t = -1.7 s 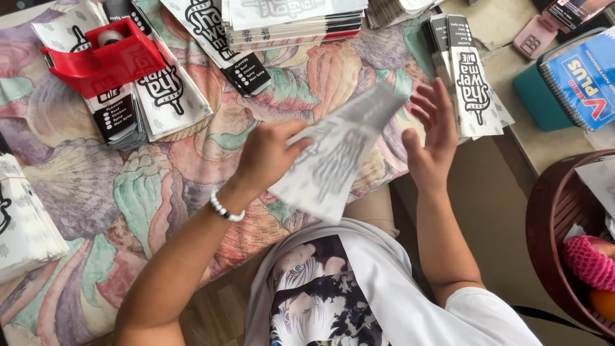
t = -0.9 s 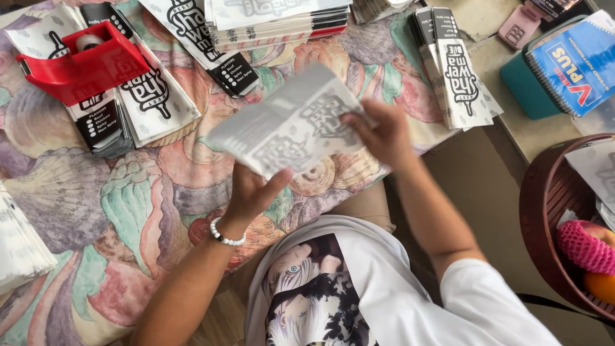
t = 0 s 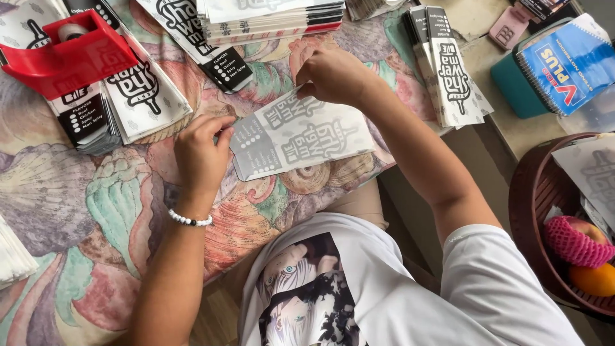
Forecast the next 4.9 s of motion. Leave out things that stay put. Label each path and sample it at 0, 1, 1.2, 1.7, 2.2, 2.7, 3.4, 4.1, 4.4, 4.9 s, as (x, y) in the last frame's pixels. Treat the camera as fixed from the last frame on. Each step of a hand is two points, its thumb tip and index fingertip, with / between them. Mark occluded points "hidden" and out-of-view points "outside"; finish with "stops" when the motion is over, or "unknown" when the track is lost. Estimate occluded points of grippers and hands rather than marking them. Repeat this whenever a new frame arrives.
printed shawarma paper wrapper: (302, 135) (312, 135) (305, 138) (292, 112) (296, 115) (292, 118) (303, 131) (300, 133) stops
left hand: (233, 129)/(232, 117) (249, 154)/(255, 152) (226, 138)/(231, 138) (227, 136)/(217, 121) (219, 136)/(219, 131) (222, 137)/(224, 133) (260, 180)/(264, 184) (258, 180)/(263, 182) (259, 179)/(264, 181) (266, 180)/(269, 180)
right hand: (297, 95)/(300, 92) (309, 171)/(304, 157) (352, 118)/(364, 99) (341, 114)/(346, 92) (343, 114)/(349, 95) (319, 153)/(315, 144) (294, 178)/(290, 175) (282, 168)/(283, 168) (294, 164)/(292, 164) (285, 168)/(286, 168)

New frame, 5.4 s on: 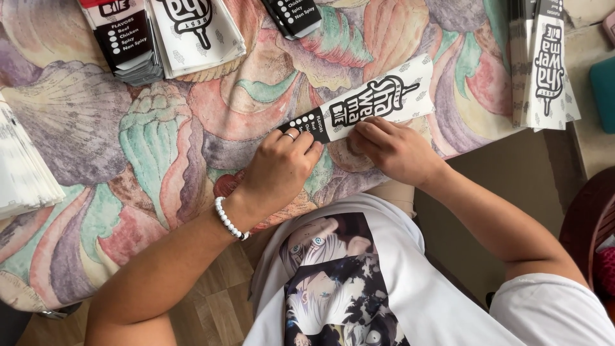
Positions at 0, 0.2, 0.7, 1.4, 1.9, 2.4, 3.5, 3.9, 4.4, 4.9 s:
printed shawarma paper wrapper: (359, 104) (360, 103) (361, 102) (363, 103) (363, 102) (365, 102) (367, 102) (368, 94) (364, 103) (365, 102)
left hand: (313, 151)/(316, 150) (312, 151)/(318, 149) (310, 146)/(316, 138) (305, 146)/(316, 141) (296, 154)/(321, 136) (294, 149)/(324, 134) (300, 150)/(322, 120) (307, 145)/(323, 120) (306, 153)/(343, 128) (305, 144)/(326, 135)
right hand: (358, 139)/(357, 138) (363, 138)/(360, 136) (382, 136)/(385, 131) (389, 130)/(385, 127) (407, 123)/(406, 125) (384, 130)/(379, 127) (372, 126)/(365, 122) (338, 111)/(326, 101) (428, 54)/(411, 50) (397, 126)/(390, 122)

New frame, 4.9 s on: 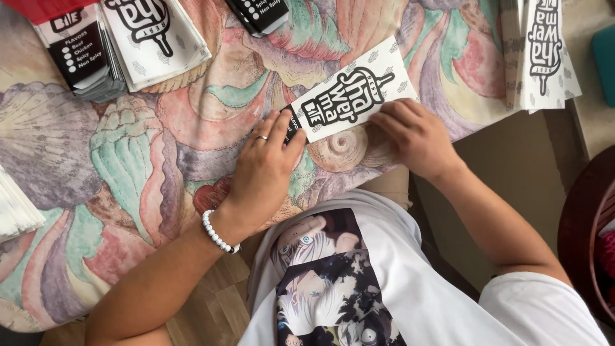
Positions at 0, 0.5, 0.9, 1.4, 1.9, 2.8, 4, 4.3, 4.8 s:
printed shawarma paper wrapper: (342, 98) (343, 98) (345, 90) (337, 102) (340, 102) (372, 113) (414, 111) (572, 19) (553, 25)
left hand: (282, 148)/(304, 136) (277, 146)/(287, 128) (277, 148)/(287, 128) (266, 151)/(314, 131) (280, 144)/(279, 130) (306, 119)/(310, 121) (333, 74)/(329, 85) outside outside
right hand: (378, 121)/(370, 117) (402, 118)/(396, 119) (303, 124)/(285, 112) (414, 54)/(399, 51) (395, 134)/(382, 123) (360, 120)/(363, 114) (469, 97)/(464, 97) (614, 6)/(604, 33) outside

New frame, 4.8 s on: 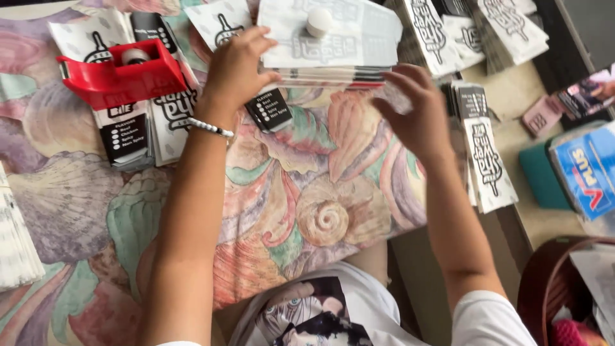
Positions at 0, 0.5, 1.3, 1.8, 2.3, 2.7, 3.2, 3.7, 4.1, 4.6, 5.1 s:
printed shawarma paper wrapper: (329, 31) (333, 18) (330, 28) (332, 25) (332, 26) (334, 26) (328, 8) outside outside (364, 184) (350, 177)
small white bottle: (319, 22) (319, 22) (319, 22) (319, 22) (319, 22) (323, 19) (346, 4) (337, 9) (329, 14) (319, 19) (319, 19)
left hand: (278, 77)/(277, 41) (276, 58)/(262, 18) (273, 51)/(277, 30) (283, 52)/(269, 10) (284, 50)/(268, 14) (276, 54)/(274, 37) (283, 33)/(277, 30) outside outside (302, 241)/(296, 219) (291, 203)/(263, 163)
right hand: (375, 102)/(381, 74) (306, 47)/(300, 46) (290, 56)/(289, 52) (292, 52)/(293, 52) (292, 52)/(293, 50) (302, 41)/(302, 36) (329, 7)/outside (305, 28)/(321, 21) (310, 37)/(319, 33) (450, 160)/(404, 157) (396, 168)/(404, 160)

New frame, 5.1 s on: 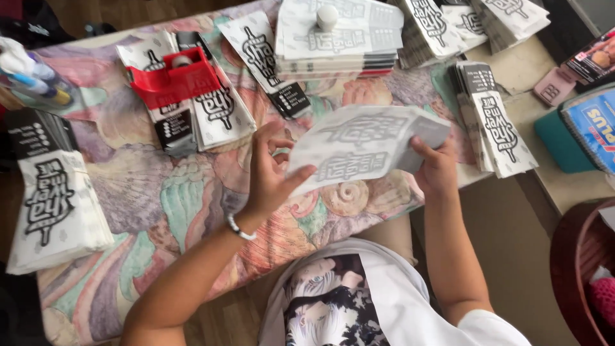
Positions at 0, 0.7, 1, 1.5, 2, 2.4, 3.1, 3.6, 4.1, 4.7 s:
printed shawarma paper wrapper: (365, 146) (350, 144) (349, 146) (349, 140) (344, 139) (343, 138) (341, 198) stops
left hand: (314, 167)/(288, 133) (309, 154)/(307, 139) (310, 157)/(307, 140) (309, 150)/(311, 143) (307, 150)/(311, 146) (308, 157)/(313, 157) (297, 157)/(293, 152) (290, 161)/(293, 158) (286, 160)/(293, 162) (284, 161)/(294, 167)
right hand: (407, 136)/(414, 128) (391, 148)/(402, 133) (390, 146)/(403, 123) (384, 147)/(397, 127) (376, 133)/(391, 117) (367, 121)/(368, 120) (328, 156)/(329, 156) (329, 155)/(328, 155) (333, 158)/(321, 156) (331, 163)/(318, 161)

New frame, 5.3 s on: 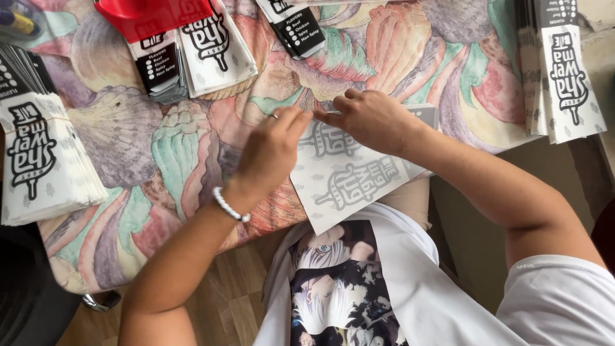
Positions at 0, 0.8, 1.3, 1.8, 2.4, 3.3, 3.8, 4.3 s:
printed shawarma paper wrapper: (357, 161) (367, 158) (367, 160) (364, 160) (365, 160) (370, 160) (361, 162) (364, 166)
left hand: (292, 126)/(308, 118) (309, 135)/(312, 112) (308, 134)/(317, 110) (305, 134)/(323, 110) (312, 131)/(332, 113) (319, 134)/(338, 111) (311, 127)/(321, 115) (311, 127)/(325, 117)
right hand: (344, 119)/(323, 116) (411, 103)/(399, 107) (405, 111)/(388, 105) (401, 116)/(384, 113) (409, 116)/(363, 109) (442, 116)/(443, 116) (402, 123)/(400, 122) (353, 127)/(349, 126)

